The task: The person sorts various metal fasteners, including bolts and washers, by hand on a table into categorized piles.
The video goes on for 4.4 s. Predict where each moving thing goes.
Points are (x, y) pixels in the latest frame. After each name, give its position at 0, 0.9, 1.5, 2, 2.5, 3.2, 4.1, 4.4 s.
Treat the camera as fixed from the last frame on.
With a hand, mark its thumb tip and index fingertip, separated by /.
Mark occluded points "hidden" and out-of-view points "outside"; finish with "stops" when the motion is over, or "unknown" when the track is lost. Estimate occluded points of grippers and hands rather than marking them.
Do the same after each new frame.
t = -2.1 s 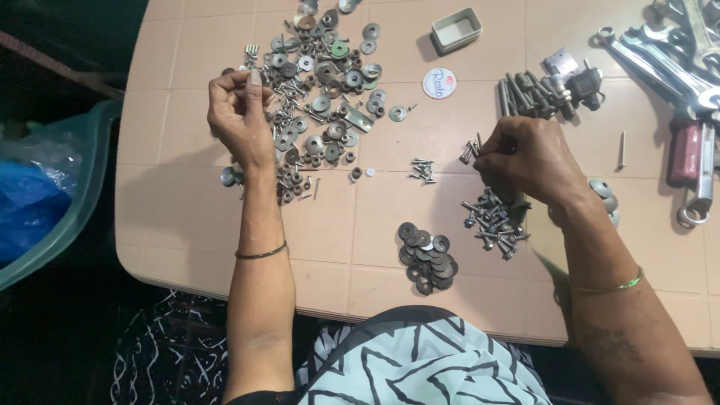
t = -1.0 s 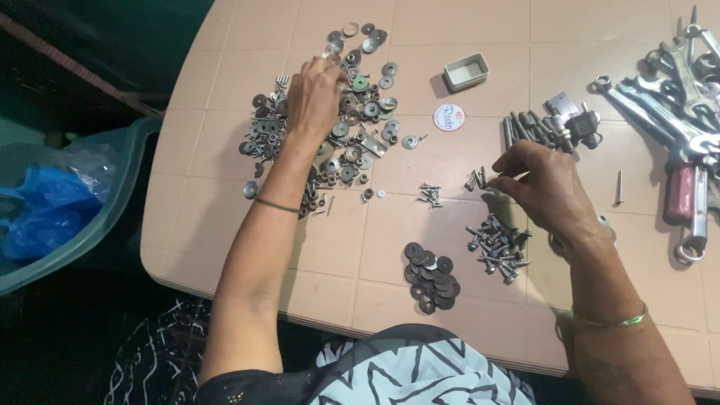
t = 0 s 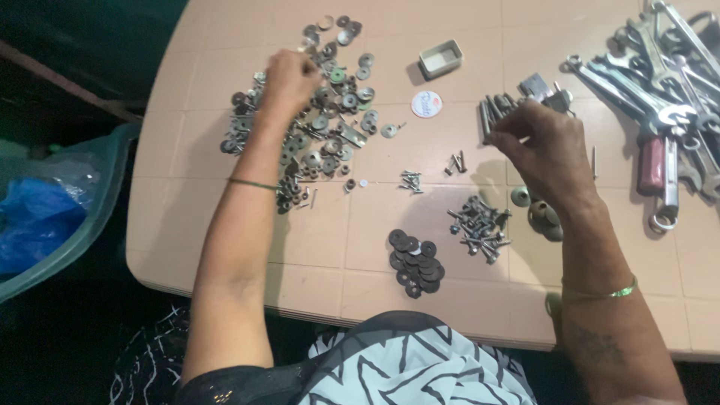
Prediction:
left hand: (325, 77)/(318, 75) (467, 227)/(470, 212) (447, 194)/(442, 186) (304, 75)/(304, 63) (273, 51)/(274, 46) (258, 59)/(261, 50) (244, 91)/(245, 79) (242, 63)/(241, 60)
right hand: (490, 137)/(500, 128) (502, 127)/(510, 121) (495, 135)/(503, 128) (494, 139)/(504, 134) (491, 143)/(500, 136) (490, 143)/(499, 136) (487, 145)/(492, 138) (487, 148)/(494, 142)

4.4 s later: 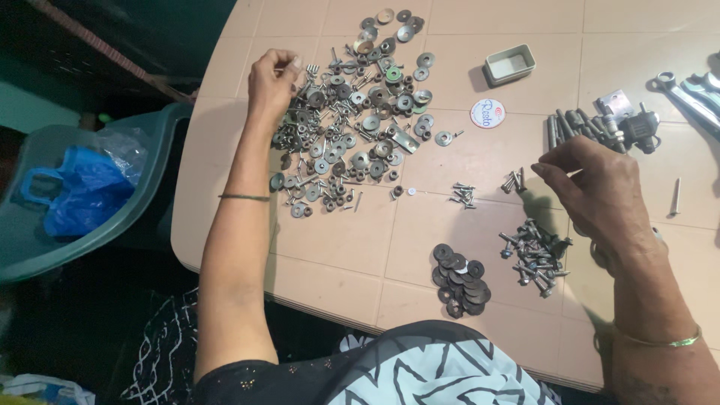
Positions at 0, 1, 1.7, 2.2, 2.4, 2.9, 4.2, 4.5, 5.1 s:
hex-head screw with washer: (297, 74) (513, 177) (537, 234) hidden hidden hidden hidden hidden hidden
long steel screw: hidden hidden hidden hidden hidden hidden (475, 129) (528, 151) (629, 122)
left hand: (300, 63)/(299, 60) (503, 184)/(513, 174) (449, 169)/(447, 164) (304, 76)/(302, 72) (304, 78)/(302, 77) (311, 87)/(300, 84) (465, 139)/(476, 112) (510, 155)/(518, 130) (460, 117)/(454, 99)
right hand: (543, 170)/(550, 165) (525, 181)/(521, 168) (541, 231)/(544, 234) (538, 190)/(543, 190) (546, 178)/(540, 172) (541, 179)/(539, 174) (609, 123)/(611, 120) (549, 155)/(547, 135) (628, 121)/(637, 117)

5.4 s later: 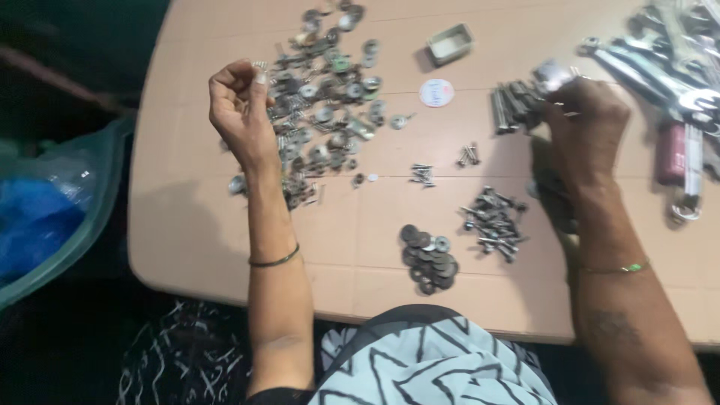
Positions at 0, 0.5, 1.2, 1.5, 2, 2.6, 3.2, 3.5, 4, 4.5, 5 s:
dark hex-head screw: hidden hidden hidden hidden hidden (226, 128) (444, 158) (499, 219) hidden hidden hidden
left hand: (261, 76)/(251, 73) (202, 115)/(202, 104) (192, 129)/(180, 107) (206, 130)/(202, 108) (172, 132)/(170, 122) (235, 125)/(230, 117) (440, 154)/(437, 145) (491, 220)/(495, 208) (464, 176)/(459, 162) (309, 111)/(268, 79) (200, 94)/(211, 106)
right hand: (545, 106)/(553, 103) (557, 105)/(560, 95) (557, 104)/(558, 98) (554, 108)/(555, 101) (548, 105)/(550, 98) (549, 105)/(548, 100) (558, 99)/(559, 102) (548, 103)/(550, 101) (539, 108)/(539, 108) stops

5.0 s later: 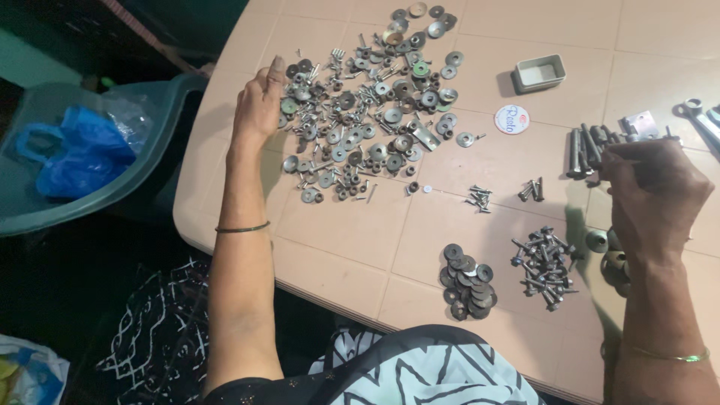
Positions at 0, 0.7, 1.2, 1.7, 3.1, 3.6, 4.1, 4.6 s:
small silver screw: hidden hidden (351, 83) (508, 197) (559, 165) (552, 228) hidden hidden
left hand: (280, 62)/(283, 75) (317, 84)/(326, 79) (355, 85)/(350, 81) (509, 194)/(498, 192) (383, 83)/(381, 73) (482, 156)/(471, 141) (540, 243)/(547, 232) (545, 264)/(554, 251)
right hand: (614, 151)/(617, 152) (617, 150)/(622, 151) (613, 151)/(615, 153) (509, 204)/(513, 186) (560, 168)/(565, 158) (559, 230)/(562, 218) (592, 209)/(597, 204) (560, 201)/(565, 193)

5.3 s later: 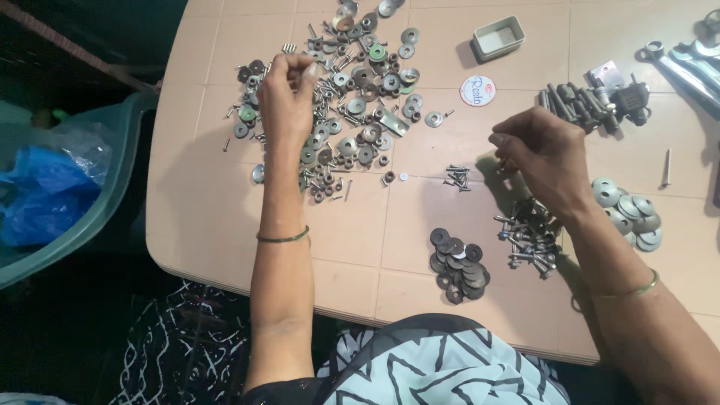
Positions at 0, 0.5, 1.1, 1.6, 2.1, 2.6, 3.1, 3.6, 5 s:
long thin silver nail: hidden hidden hidden hidden hidden hidden (289, 72) (507, 128) hidden
left hand: (314, 72)/(312, 63) (380, 111)/(369, 98) (211, 89)/(213, 75) (241, 109)/(255, 97) (241, 102)/(252, 93) (262, 114)/(258, 102) (280, 66)/(289, 59) (428, 119)/(434, 114) (251, 53)/(238, 54)
right hand: (496, 138)/(500, 133) (501, 139)/(503, 134) (508, 136)/(511, 131) (513, 134)/(516, 136) (512, 136)/(517, 137) (514, 136)/(519, 137) (519, 133)/(523, 133) (511, 134)/(513, 120) (600, 109)/(598, 107)

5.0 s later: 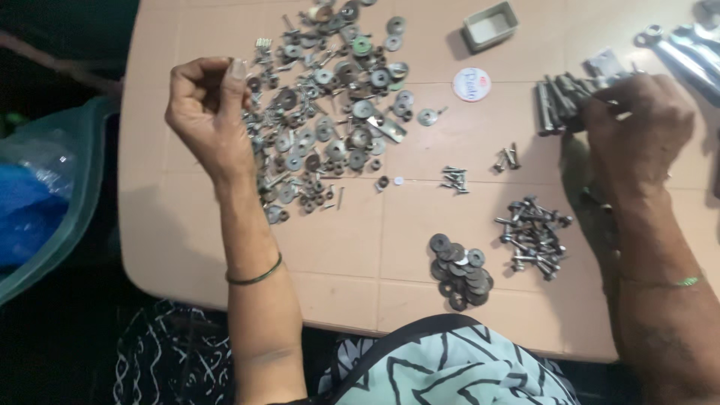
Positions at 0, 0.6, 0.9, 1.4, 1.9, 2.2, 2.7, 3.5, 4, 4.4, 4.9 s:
silver hex-head screw: hidden hidden hidden hidden hidden (282, 86) (427, 129) hidden hidden hidden (527, 201)
left hand: (238, 67)/(224, 69) (195, 74)/(191, 68) (245, 99)/(234, 82) (299, 100)/(283, 84) (281, 92)/(277, 68) (281, 93)/(272, 87) (423, 138)/(422, 122) (276, 81)/(274, 75) (215, 90)/(207, 79) (280, 80)/(274, 71) (315, 88)/(309, 82)
right hand: (605, 109)/(604, 107) (602, 103)/(604, 98) (580, 106)/(585, 95) (574, 108)/(578, 103) (566, 110)/(572, 112) (562, 111)/(565, 111) (493, 162)/(495, 132) (561, 115)/(568, 112) (638, 89)/(643, 75) outside (542, 211)/(533, 198)

